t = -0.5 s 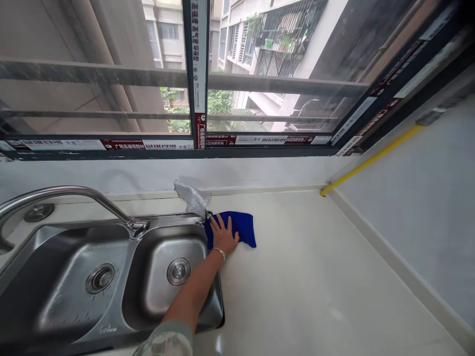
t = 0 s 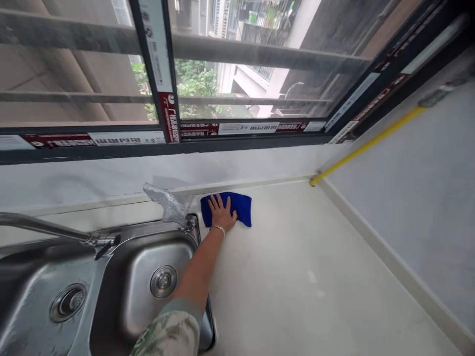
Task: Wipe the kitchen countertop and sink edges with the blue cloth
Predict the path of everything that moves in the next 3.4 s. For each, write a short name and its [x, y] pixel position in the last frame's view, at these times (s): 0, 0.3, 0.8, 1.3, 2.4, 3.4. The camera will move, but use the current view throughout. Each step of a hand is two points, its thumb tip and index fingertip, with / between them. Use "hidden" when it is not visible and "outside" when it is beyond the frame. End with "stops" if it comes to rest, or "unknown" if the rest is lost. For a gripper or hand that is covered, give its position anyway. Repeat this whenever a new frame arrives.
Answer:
blue cleaning cloth: [227, 209] [228, 202] [251, 243] outside outside outside
left hand: [235, 211]/[229, 197] [236, 205]/[230, 191] [257, 253]/[256, 232] outside outside outside

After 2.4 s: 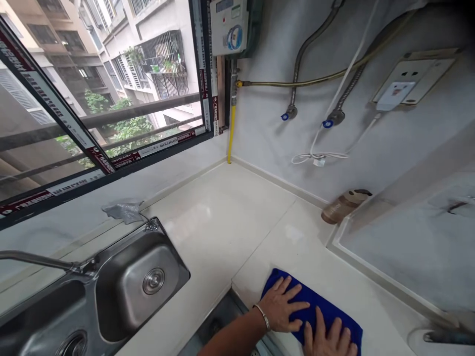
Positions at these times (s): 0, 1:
blue cleaning cloth: [312, 311] [194, 314]
left hand: [303, 325]/[309, 305] [191, 340]/[187, 310]
right hand: [309, 328]/[321, 311] [199, 321]/[190, 299]

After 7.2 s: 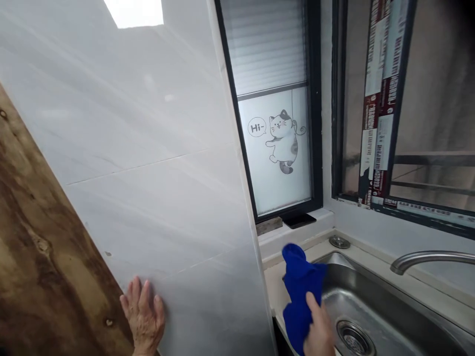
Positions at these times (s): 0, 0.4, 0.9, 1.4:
blue cleaning cloth: [301, 292] [245, 263] [241, 276] [229, 171]
left hand: [156, 294]/[146, 282] [158, 283]/[149, 273] [158, 284]/[147, 273] [156, 287]/[145, 278]
right hand: [305, 301]/[305, 284] [225, 278]/[223, 261] [234, 282]/[231, 278] [215, 181]/[216, 158]

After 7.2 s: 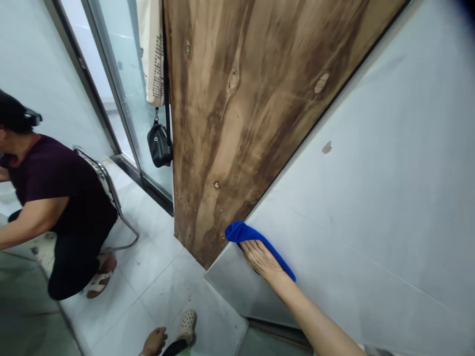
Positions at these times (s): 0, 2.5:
blue cleaning cloth: [260, 244] outside
right hand: [248, 254]/[236, 242] outside

